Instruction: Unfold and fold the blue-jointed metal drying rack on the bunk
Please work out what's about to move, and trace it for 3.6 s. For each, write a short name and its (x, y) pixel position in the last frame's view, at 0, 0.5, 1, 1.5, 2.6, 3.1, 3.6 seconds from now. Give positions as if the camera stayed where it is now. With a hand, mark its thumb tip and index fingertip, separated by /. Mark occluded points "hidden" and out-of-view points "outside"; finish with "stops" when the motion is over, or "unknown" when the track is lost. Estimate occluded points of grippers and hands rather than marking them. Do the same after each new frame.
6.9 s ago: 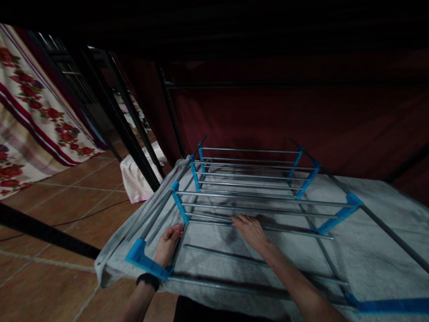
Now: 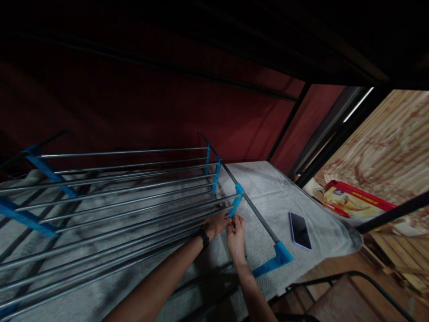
metal rack with blue joints: (141, 219) (140, 219) (141, 219) (142, 219) (149, 227) (157, 221) (148, 231)
thin metal rod: (144, 253) (142, 254) (144, 252) (145, 251) (143, 258) (147, 256) (140, 264)
left hand: (230, 221)/(231, 217) (228, 219)/(231, 217) (228, 218)/(230, 217) (228, 218)/(231, 216) (223, 224)/(223, 224) (220, 227)/(222, 223) (169, 298)/(177, 273)
right hand: (231, 227)/(231, 212) (229, 227)/(231, 212) (228, 228)/(232, 212) (227, 229)/(232, 211) (228, 229)/(231, 213) (227, 228)/(232, 216) (219, 252)/(219, 238)

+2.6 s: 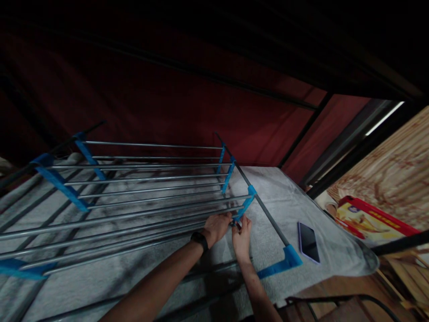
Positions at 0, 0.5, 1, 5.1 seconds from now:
metal rack with blue joints: (164, 215) (171, 210) (165, 217) (169, 205)
left hand: (231, 222)/(232, 223) (229, 224)/(230, 222) (179, 281)/(188, 260) unknown
right hand: (236, 228)/(240, 213) (236, 227)/(240, 216) (225, 249)/(226, 235) (241, 294)/(234, 295)

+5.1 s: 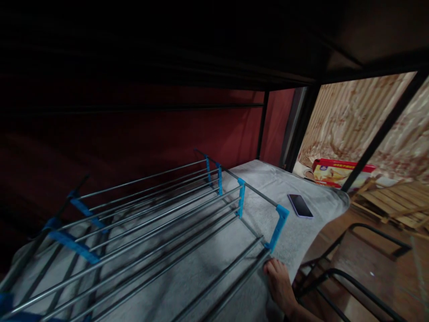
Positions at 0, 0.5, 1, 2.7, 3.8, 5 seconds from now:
metal rack with blue joints: (178, 228) (179, 232) (175, 239) (176, 246) (170, 243) (174, 234)
right hand: (268, 271)/(264, 275) (268, 272)/(264, 273) (269, 271)/(264, 272) (268, 266)/(265, 269) (269, 272)/(265, 265) (267, 274)/(264, 272)

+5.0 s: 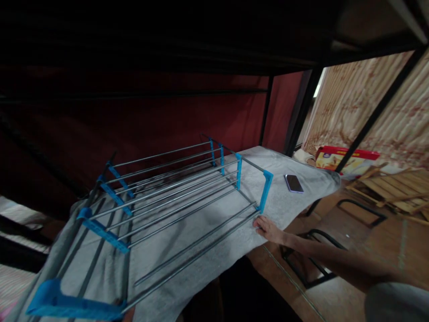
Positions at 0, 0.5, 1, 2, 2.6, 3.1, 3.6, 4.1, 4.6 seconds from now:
thin metal rod: (206, 235) (206, 235) (206, 235) (206, 235) (206, 235) (206, 235) (206, 235) (206, 235) (198, 230)
right hand: (257, 230)/(255, 229) (257, 229)/(254, 230) (260, 233)/(257, 230) (232, 248)/(224, 244) (217, 249)/(214, 245) (207, 259)/(201, 256) (153, 312)/(138, 307) (190, 252)/(186, 255) (180, 252)/(168, 254)

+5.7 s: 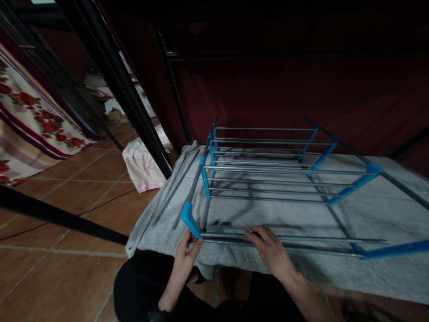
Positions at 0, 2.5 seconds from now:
metal rack with blue joints: (268, 182) (269, 170)
left hand: (202, 239)/(200, 232) (373, 245)/(370, 237)

